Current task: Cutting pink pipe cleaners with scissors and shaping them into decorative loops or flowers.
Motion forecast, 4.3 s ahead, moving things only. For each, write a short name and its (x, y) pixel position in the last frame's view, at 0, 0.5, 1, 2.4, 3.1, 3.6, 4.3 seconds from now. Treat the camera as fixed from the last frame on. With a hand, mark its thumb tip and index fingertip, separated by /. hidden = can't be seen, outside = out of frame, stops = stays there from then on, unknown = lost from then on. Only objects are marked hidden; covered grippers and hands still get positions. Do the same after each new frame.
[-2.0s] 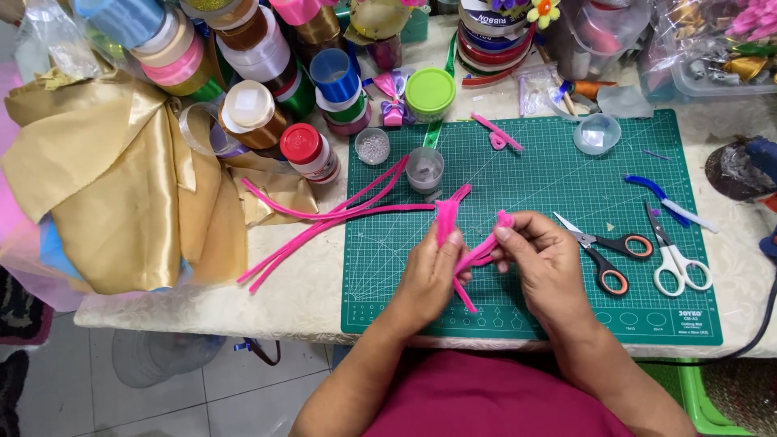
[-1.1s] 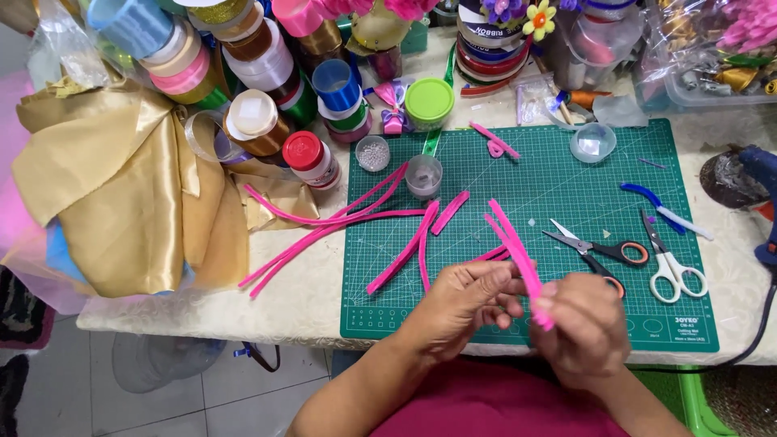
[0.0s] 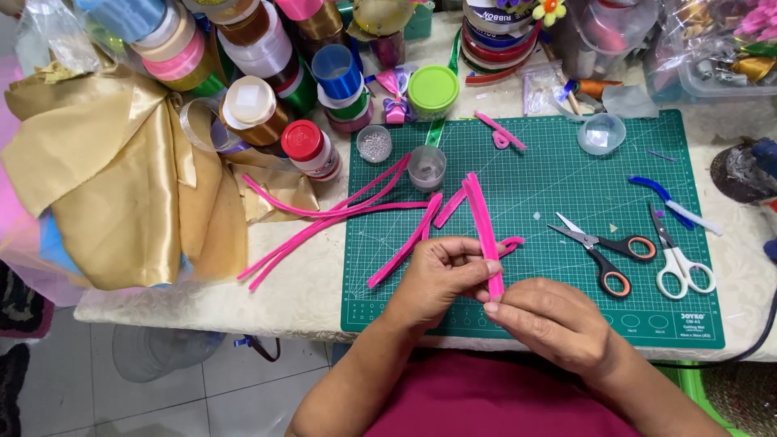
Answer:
pink pipe cleaner: (486, 239) (484, 238) (479, 240) (491, 271) (491, 276) (484, 266) (460, 257)
left hand: (500, 266)/(504, 259) (495, 265)/(502, 258) (489, 261)/(497, 246) (488, 256)/(505, 254) (493, 268)/(499, 265) (472, 261)/(513, 257) (446, 235)/(464, 272)
right hand: (495, 317)/(489, 303) (495, 314)/(492, 299) (488, 322)/(478, 310) (492, 264)/(501, 251) (495, 268)/(499, 259) (491, 302)/(490, 302) (520, 313)/(514, 297)

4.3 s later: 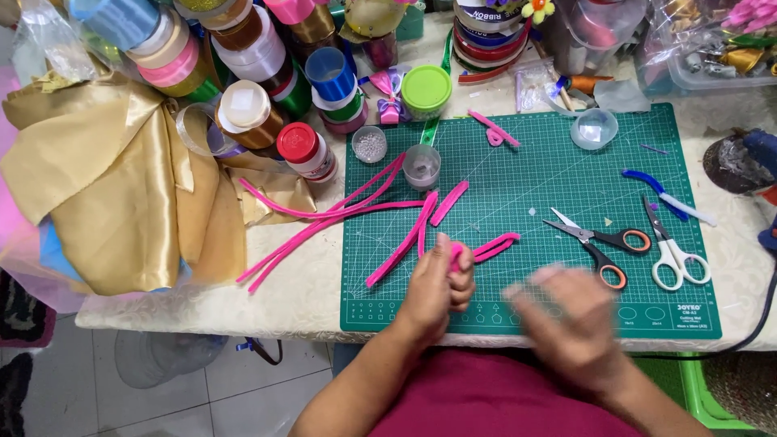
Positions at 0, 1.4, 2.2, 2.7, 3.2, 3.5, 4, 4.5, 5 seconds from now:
black and orange scissors: (597, 244) (495, 325) (521, 316) (521, 312) (520, 320) (563, 279) (599, 243) (579, 224) (593, 232)
pink pipe cleaner: (456, 255) (452, 261) (490, 287) (490, 281) (494, 287) (494, 260) (494, 228) (496, 220) (500, 203)
pink pipe cleaner: (406, 243) (406, 243) (406, 243) (406, 243) (406, 243) (406, 243) (406, 243) (427, 208) (424, 217)
short folded pink pipe cleaner pieces: (494, 248) (494, 248) (494, 248) (494, 248) (494, 248) (494, 248) (494, 248) (494, 248) (490, 217)
left hand: (442, 233)/(461, 269) (405, 255)/(481, 241) (470, 283)/(484, 314) (490, 274)/(480, 311) (493, 274)/(488, 310) (495, 263)/(486, 276) (502, 267)/(487, 212) (439, 234)/(429, 205) (417, 241)/(413, 237)
right hand: (517, 308)/(510, 293) (519, 366)/(477, 366) (572, 347)/(501, 354) (549, 337)/(531, 356) (542, 344)/(541, 359) (568, 310)/(554, 320) (606, 271)/(631, 246) (587, 243)/(586, 228) (503, 217)/(502, 217)

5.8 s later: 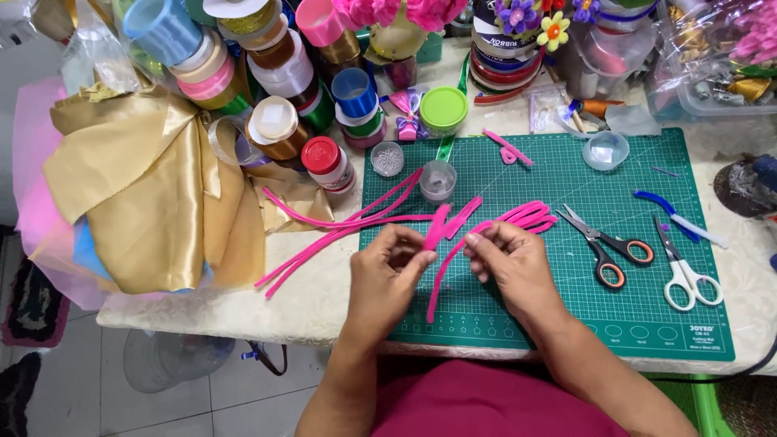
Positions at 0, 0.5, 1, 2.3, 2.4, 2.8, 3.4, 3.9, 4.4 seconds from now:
pink pipe cleaner: (447, 243) (460, 243) (495, 254) (505, 255) (495, 252) (486, 264) (507, 256) stops
left hand: (433, 250)/(424, 240) (454, 266)/(451, 237) (490, 281)/(494, 253) (502, 252)/(524, 264) (495, 240)/(519, 230) (475, 218)/(503, 234) (502, 253)/(513, 252) (500, 259)/(498, 263) (487, 260)/(535, 264)
right hand: (468, 236)/(472, 246) (481, 247)/(480, 217) (512, 244)/(512, 232) (498, 321)/(499, 324) (487, 326)/(490, 325) (504, 323)/(505, 317) (512, 253)/(520, 226) (504, 258)/(502, 246) (520, 277)/(502, 289)

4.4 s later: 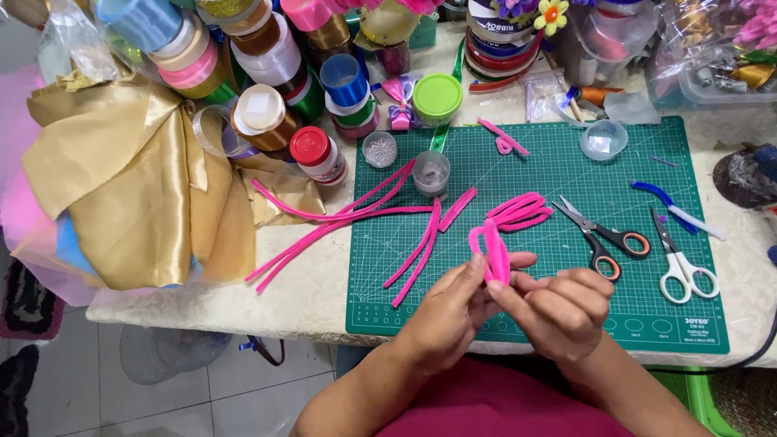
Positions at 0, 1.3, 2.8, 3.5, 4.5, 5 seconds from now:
black and orange scissors: (600, 238) (610, 248) (497, 310) (511, 311) (596, 252) (597, 243)
pink pipe cleaner: (492, 252) (456, 263) (482, 273) (498, 285) (518, 235) (508, 232)
pink pipe cleaner: (420, 248) (420, 248) (420, 248) (420, 248) (420, 248) (427, 224)
left hand: (478, 254)/(528, 259) (415, 248)/(478, 282) (475, 272)/(483, 294) (499, 287)/(489, 310) (529, 250)/(512, 201) (425, 245)/(418, 243)
right hand: (512, 272)/(494, 284) (632, 268)/(640, 248) (529, 352)/(498, 352) (560, 356)/(526, 360) (602, 286)/(634, 261) (557, 266)/(553, 251)

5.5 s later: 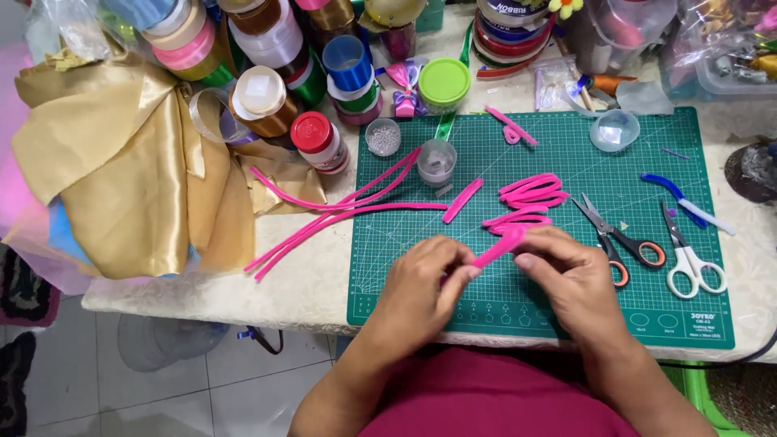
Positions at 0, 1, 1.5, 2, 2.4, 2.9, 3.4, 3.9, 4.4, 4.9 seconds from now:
pink pipe cleaner: (498, 249) (520, 269) (522, 269) (520, 272) (516, 243) (501, 246) (490, 261) (506, 259) (515, 273) (511, 279)
left hand: (476, 266)/(473, 264) (503, 287)/(497, 284) (507, 283)/(500, 283) (504, 286)/(498, 282) (470, 253)/(489, 253) (504, 252)/(518, 246) (485, 223)/(491, 220) (499, 249)/(508, 234) (507, 261)/(523, 247) (505, 268)/(520, 265)
right hand: (517, 256)/(507, 241) (537, 254)/(522, 252) (538, 256)/(525, 259) (531, 263)/(518, 259) (548, 304)/(546, 291) (501, 330)/(503, 317) (498, 331)/(500, 318) (507, 256)/(509, 250) (511, 249)/(517, 242) (507, 254)/(512, 234)

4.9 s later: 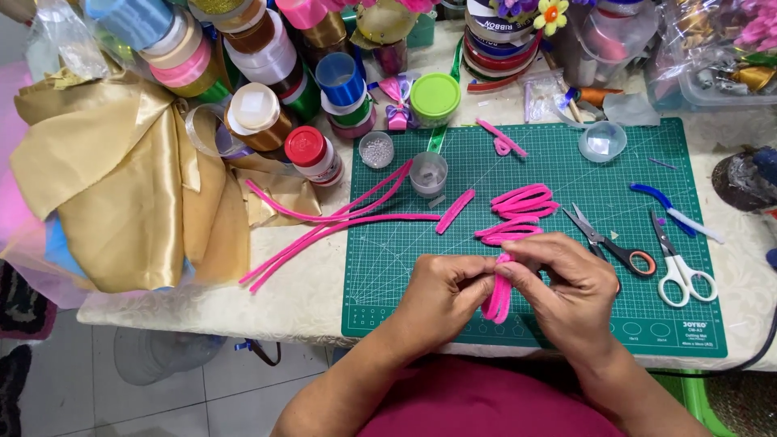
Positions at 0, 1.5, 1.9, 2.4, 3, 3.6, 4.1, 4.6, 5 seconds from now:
black and orange scissors: (608, 248) (608, 248) (603, 246) (610, 252) (516, 343) (515, 326) (516, 327) (519, 323) (524, 320)
pink pipe cleaner: (498, 289) (478, 262) (462, 261) (465, 271) (471, 270) (491, 282) (492, 279) (501, 286) (502, 285)
left hand: (496, 276)/(511, 274) (463, 235)/(493, 264) (428, 227)/(486, 264) (424, 240)/(482, 292) (445, 240)/(486, 291) (482, 262)/(483, 299) (480, 264)/(502, 284) (495, 278)/(504, 297) (499, 283)/(497, 313)
right hand: (498, 263)/(502, 243) (479, 327)/(469, 304) (603, 279)/(631, 255) (634, 274)/(644, 258) (527, 392)/(507, 369) (533, 364)/(491, 358) (533, 364)/(499, 357) (552, 362)/(518, 364) (552, 351)/(525, 356)

